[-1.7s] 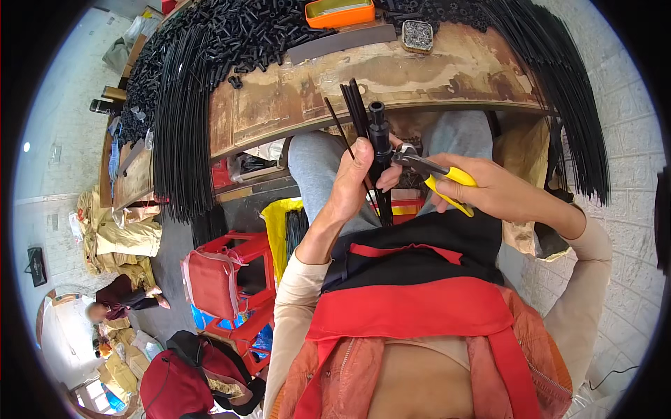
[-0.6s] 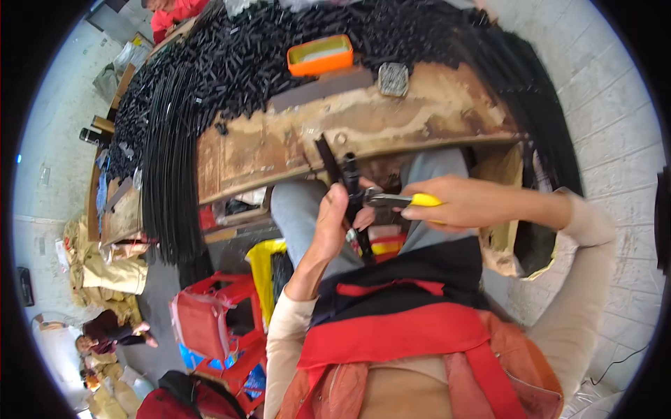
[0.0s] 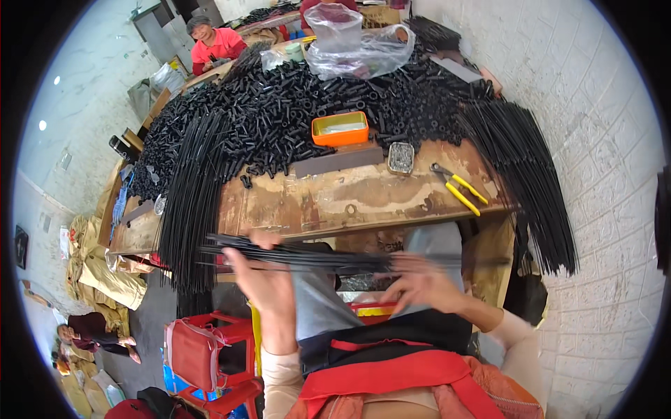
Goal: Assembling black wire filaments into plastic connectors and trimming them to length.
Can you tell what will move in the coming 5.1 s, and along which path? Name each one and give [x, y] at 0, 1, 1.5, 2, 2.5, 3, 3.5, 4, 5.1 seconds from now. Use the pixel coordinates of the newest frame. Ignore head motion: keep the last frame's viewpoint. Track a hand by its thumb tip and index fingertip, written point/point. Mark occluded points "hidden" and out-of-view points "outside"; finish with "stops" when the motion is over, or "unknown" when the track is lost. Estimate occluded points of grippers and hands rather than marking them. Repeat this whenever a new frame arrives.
black wire rib bundle with connector: [335, 260] [385, 280] [378, 287] [377, 279] [389, 265] [397, 278] [396, 284] [399, 288] [417, 285]
black plastic cap connector: hidden hidden hidden hidden hidden [428, 195] [416, 248] [418, 256] [438, 254]
left hand: [226, 249]/[253, 227] [385, 275]/[384, 260] [380, 287]/[367, 281] [375, 278]/[379, 269] [386, 255]/[387, 248] [405, 266]/[413, 250] [408, 272]/[415, 250] [412, 272]/[415, 257] [427, 266]/[424, 257]
right hand: [411, 300]/[401, 272] [390, 274]/[385, 255] [382, 289]/[394, 274] [387, 277]/[398, 261] [456, 148]/[465, 140] [430, 202]/[423, 192] [426, 245]/[420, 240] [429, 266]/[428, 256] [441, 268]/[445, 249]

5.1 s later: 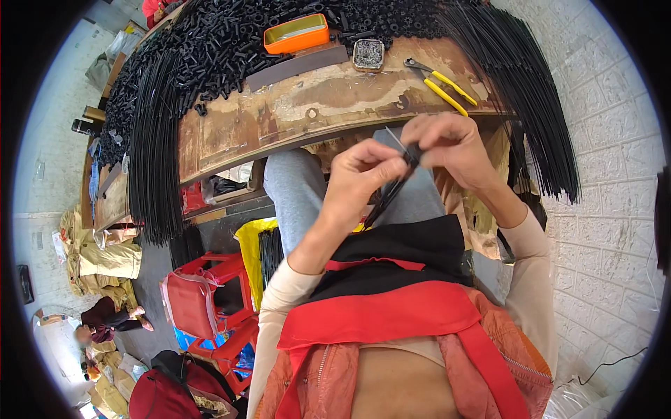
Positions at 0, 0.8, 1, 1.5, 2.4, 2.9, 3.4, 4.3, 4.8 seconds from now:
yellow-handled cutting pliers: [439, 83] [439, 83] [439, 83] [439, 83] [440, 77] [378, 176] [382, 178] [394, 198] [394, 208]
black wire rib bundle with connector: [390, 192] [342, 176] [341, 173] [331, 180] [318, 179] [314, 201] [323, 201] stops
black plastic cap connector: [413, 153] [324, 127] [323, 124] [313, 126] [306, 146] [302, 170] [324, 186] [337, 193] [328, 187]
left hand: [401, 169]/[397, 157] [339, 147]/[321, 115] [331, 140]/[324, 114] [327, 139]/[315, 116] [321, 150]/[326, 147] [326, 172]/[328, 152] [349, 195]/[351, 162] [365, 211]/[371, 174] [349, 205]/[358, 173]
right hand: [418, 170]/[421, 146] [345, 181]/[344, 176] [337, 178]/[338, 172] [324, 177]/[332, 175] [437, 89]/[448, 73] [385, 177]/[366, 147] [399, 174]/[376, 147] [410, 222]/[407, 181] [416, 235]/[398, 208]

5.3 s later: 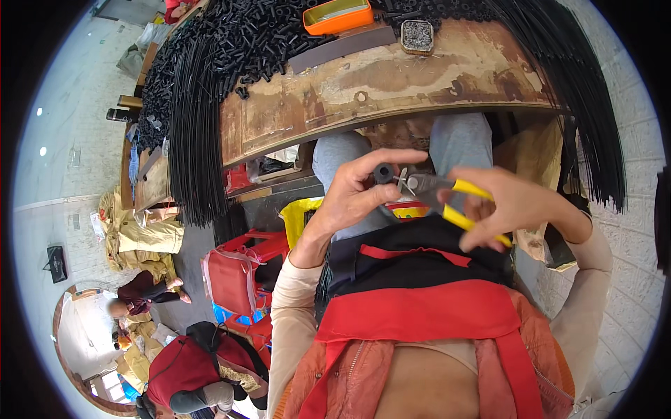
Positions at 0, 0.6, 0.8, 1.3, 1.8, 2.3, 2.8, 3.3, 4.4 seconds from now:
yellow-handled cutting pliers: [449, 196] [425, 190] [420, 192] [417, 101] [409, 30] [440, 12] [460, 110] [495, 180] [427, 173]
black wire rib bundle with connector: [382, 189] [373, 202] [369, 201] [357, 178] [363, 168] [373, 175] [380, 196] [399, 210] [369, 194]
black plastic cap connector: [384, 173] [369, 171] [365, 172] [333, 144] [356, 139] [373, 159] [379, 151] [406, 169] [371, 141]
left hand: [405, 195]/[414, 159] [388, 185]/[395, 161] [383, 185]/[382, 175] [353, 150]/[359, 122] [368, 140]/[379, 123] [374, 166]/[387, 125] [382, 162]/[394, 122] [407, 176]/[430, 141] [362, 144]/[397, 146]
right hand: [463, 228]/[448, 190] [431, 202]/[434, 191] [430, 205]/[433, 203] [431, 100]/[425, 89] [428, 38]/[424, 30] [420, 14]/[417, 19] [423, 139]/[421, 137] [434, 183]/[441, 169] [438, 187]/[430, 174]

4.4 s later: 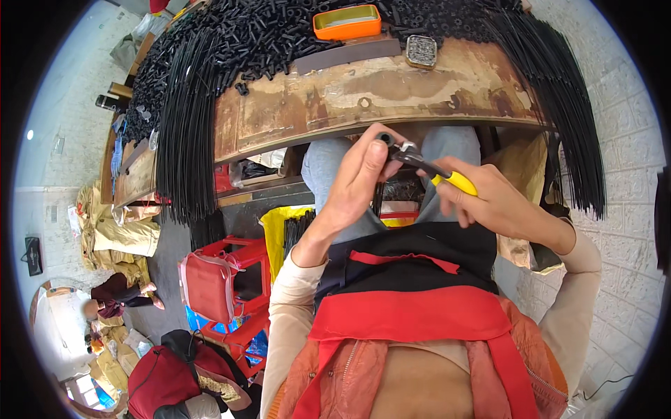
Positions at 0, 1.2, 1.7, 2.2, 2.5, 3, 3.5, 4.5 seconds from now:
yellow-handled cutting pliers: [435, 173] [446, 197] [457, 166] [491, 93] stops
black wire rib bundle with connector: [380, 191] [384, 197] [386, 172] [243, 202] hidden hidden hidden hidden
black plastic cap connector: [385, 140] [396, 160] hidden hidden hidden hidden hidden hidden
bunch of long black wire ribs: hidden hidden hidden hidden hidden hidden outside [475, 35]
left hand: [380, 141]/[406, 148] [393, 161]/[412, 171] [373, 127]/[393, 132] [200, 102]/[237, 113] [286, 206]/[291, 208] [288, 204]/[279, 188] [391, 170]/[408, 156] [476, 49]/[496, 55]
right hand: [442, 187]/[432, 177] [452, 208]/[446, 224] [456, 181]/[451, 174] [507, 90]/[511, 84] [536, 87]/[544, 86] unknown

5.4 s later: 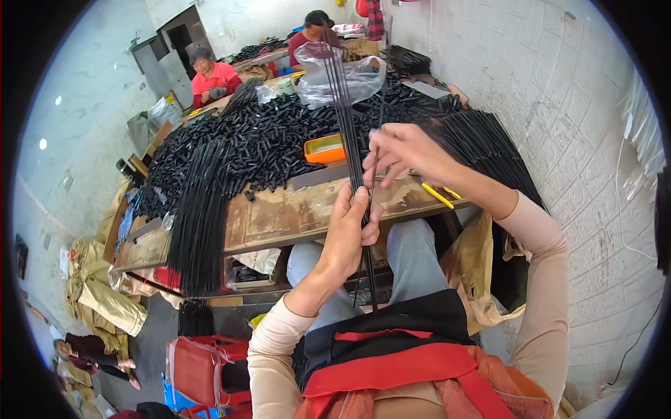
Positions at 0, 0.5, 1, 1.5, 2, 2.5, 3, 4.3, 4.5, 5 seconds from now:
bunch of long black wire ribs: [356, 178] [330, 177] [354, 169] [333, 162] [321, 167] [327, 184] [348, 183] [333, 193] [332, 184] [327, 178]
left hand: [364, 189]/[374, 185] [333, 192]/[347, 185] [354, 189]/[368, 181] [341, 173]/[350, 171] [327, 192]/[337, 182] [317, 180]/[344, 183] [340, 173]/[364, 176] [331, 206]/[333, 192] [329, 193]/[331, 178] [335, 200]/[337, 186]
right hand: [377, 130]/[378, 150] [461, 168]/[465, 163] [473, 179]/[475, 178] [423, 98]/[424, 98] [321, 82]/[314, 98] [317, 134]/[301, 146] [331, 133]/[314, 143] [339, 236]/[331, 230] [337, 232]/[328, 226] [348, 173]/[348, 175]

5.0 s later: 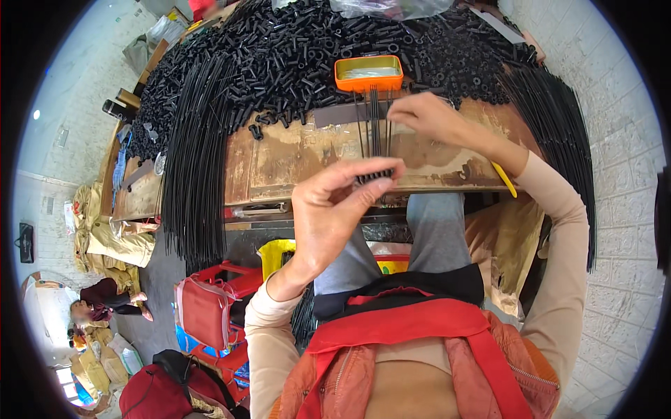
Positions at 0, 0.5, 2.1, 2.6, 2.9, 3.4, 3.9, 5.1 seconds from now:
bunch of long black wire ribs: [374, 147] [371, 140] [375, 159] [370, 164] [368, 163] [368, 166] [374, 147] [379, 147]
thin silver wire: hidden hidden hidden [400, 152] [386, 154] [384, 160] [336, 185] [342, 211]
left hand: [382, 186]/[390, 165] [393, 200]/[402, 164] [380, 167]/[386, 143] [375, 164]/[382, 143] [375, 168]/[380, 144] [365, 174]/[372, 146] [383, 200]/[391, 158] [392, 199]/[404, 157]
right hand: [395, 117]/[394, 117] [375, 70]/[374, 69] [424, 169]/[398, 148] [456, 160]/[428, 140] [440, 164]/[411, 146] [433, 177]/[409, 158] [402, 81]/[395, 73] [401, 102]/[389, 90]

